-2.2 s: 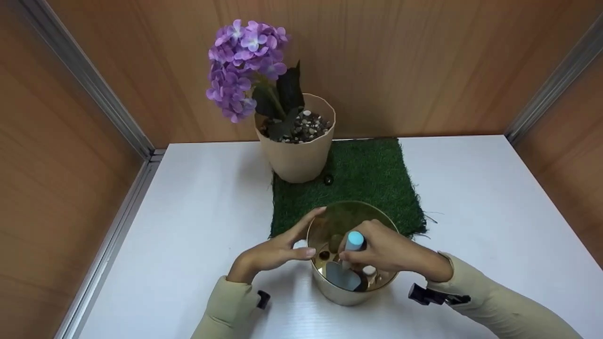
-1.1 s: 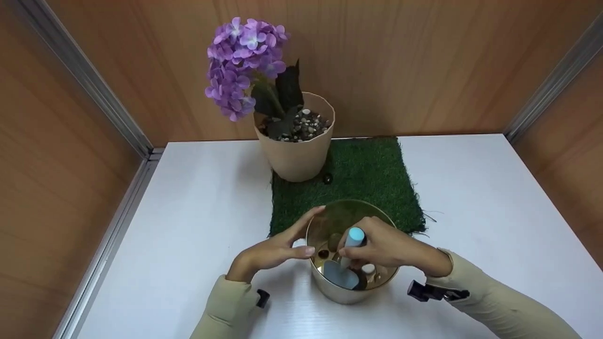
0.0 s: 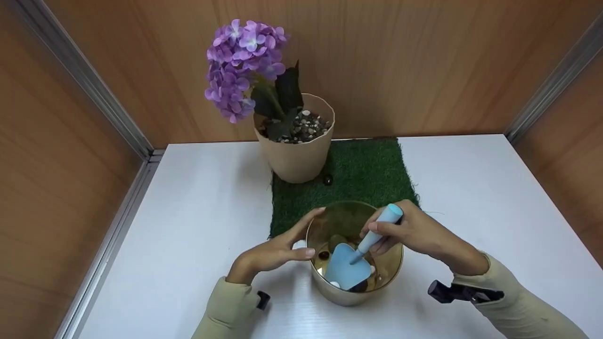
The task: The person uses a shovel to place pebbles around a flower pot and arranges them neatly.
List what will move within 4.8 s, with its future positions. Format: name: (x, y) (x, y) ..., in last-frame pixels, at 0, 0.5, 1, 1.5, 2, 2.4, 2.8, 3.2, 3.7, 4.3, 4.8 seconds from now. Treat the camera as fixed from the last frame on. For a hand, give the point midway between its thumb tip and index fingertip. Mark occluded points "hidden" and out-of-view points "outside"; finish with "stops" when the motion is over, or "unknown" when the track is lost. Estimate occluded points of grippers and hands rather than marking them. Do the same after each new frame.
light blue toy shovel: (362, 250) (368, 251) (371, 250) (372, 247) (374, 245) (375, 239) (382, 220) (394, 190) (397, 175) (378, 174) (366, 172)
small white pebble: (334, 283) (337, 285) (337, 285) (333, 282) (336, 268) (335, 261) (340, 233) (351, 195) (357, 175) (345, 171) (337, 168)
right hand: (361, 230) (372, 229) (378, 226) (381, 223) (384, 220) (386, 216) (399, 197) (414, 173) (416, 162) (391, 165) (377, 165)

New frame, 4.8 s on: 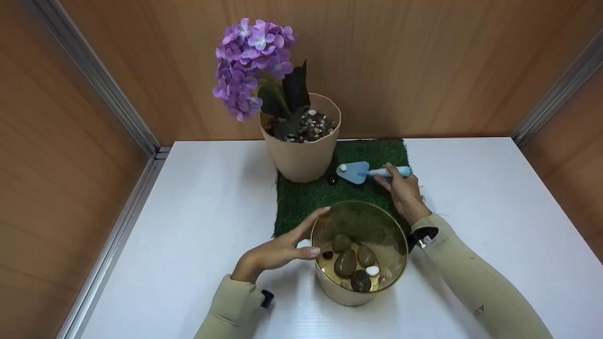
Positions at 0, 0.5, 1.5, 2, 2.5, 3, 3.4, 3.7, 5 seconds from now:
light blue toy shovel: (371, 172) (365, 171) (405, 169) (403, 190) (391, 204) (378, 216) (367, 229) (358, 236) (341, 254)
small black pebble: (328, 254) (328, 254) (328, 254) (328, 254) (328, 254) (328, 254) (328, 254) (328, 254) (329, 271)
right hand: (382, 165) (374, 166) (428, 160) (429, 175) (413, 189) (393, 202) (367, 226) (353, 238) (332, 261)

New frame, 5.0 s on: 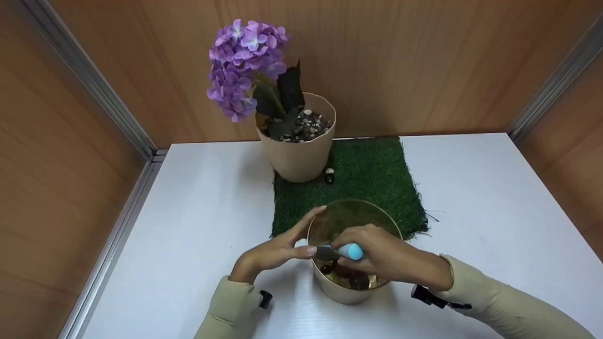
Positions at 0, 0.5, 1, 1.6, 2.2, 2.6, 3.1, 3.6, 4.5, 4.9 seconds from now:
light blue toy shovel: (337, 252) (338, 254) (344, 263) (348, 263) (359, 255) (365, 252) (369, 250) (371, 249) stops
small black pebble: (326, 269) (325, 272) hidden hidden hidden hidden (337, 283) (337, 283) (334, 280) (333, 279)
right hand: (329, 259) (327, 256) (330, 262) (336, 260) (355, 240) (364, 233) (369, 231) (375, 227) (379, 223) (379, 222)

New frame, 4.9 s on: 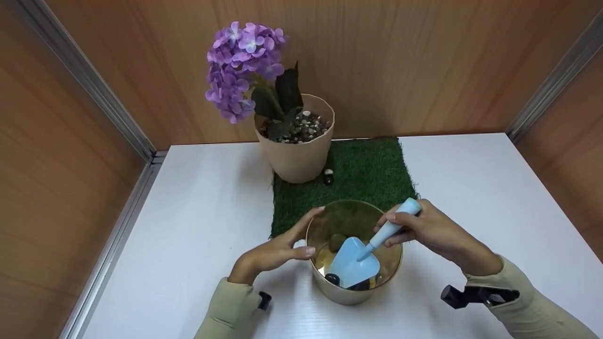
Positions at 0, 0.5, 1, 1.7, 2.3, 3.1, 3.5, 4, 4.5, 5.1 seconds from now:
light blue toy shovel: (370, 247) (370, 244) (371, 241) (372, 237) (377, 226) (395, 173) (387, 173) (380, 172) (374, 165) (367, 161)
small black pebble: (332, 280) (331, 275) (330, 267) (335, 254) (353, 238) (372, 178) (365, 176) (360, 174) (355, 167) (335, 165)
right hand: (378, 223) (380, 220) (382, 217) (384, 214) (391, 203) (413, 156) (402, 158) (394, 161) (386, 157) (374, 154)

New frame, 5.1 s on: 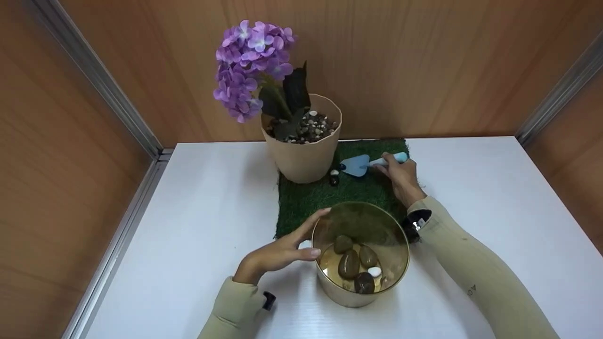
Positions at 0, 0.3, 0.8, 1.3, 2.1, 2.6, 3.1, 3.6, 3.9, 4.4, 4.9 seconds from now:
light blue toy shovel: (373, 163) (373, 162) (380, 159) (397, 160) (400, 185) (394, 200) (386, 214) (378, 233) (376, 241) (372, 265) (374, 273)
right hand: (381, 155) (380, 155) (388, 153) (416, 152) (424, 173) (416, 186) (402, 200) (383, 225) (374, 238) (366, 267) (366, 281)

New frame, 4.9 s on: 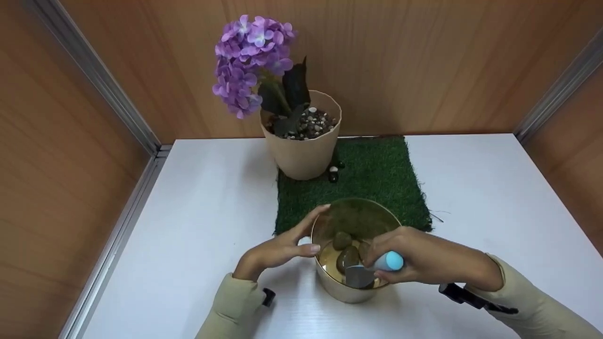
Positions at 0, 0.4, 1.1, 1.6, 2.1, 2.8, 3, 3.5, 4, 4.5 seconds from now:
light blue toy shovel: (373, 268) (369, 274) (372, 265) (369, 273) (367, 270) (366, 269) (366, 266) (364, 265) (363, 264) (365, 256)
right hand: (366, 276) (361, 282) (364, 271) (360, 282) (359, 278) (358, 273) (358, 268) (355, 266) (354, 262) (360, 247)

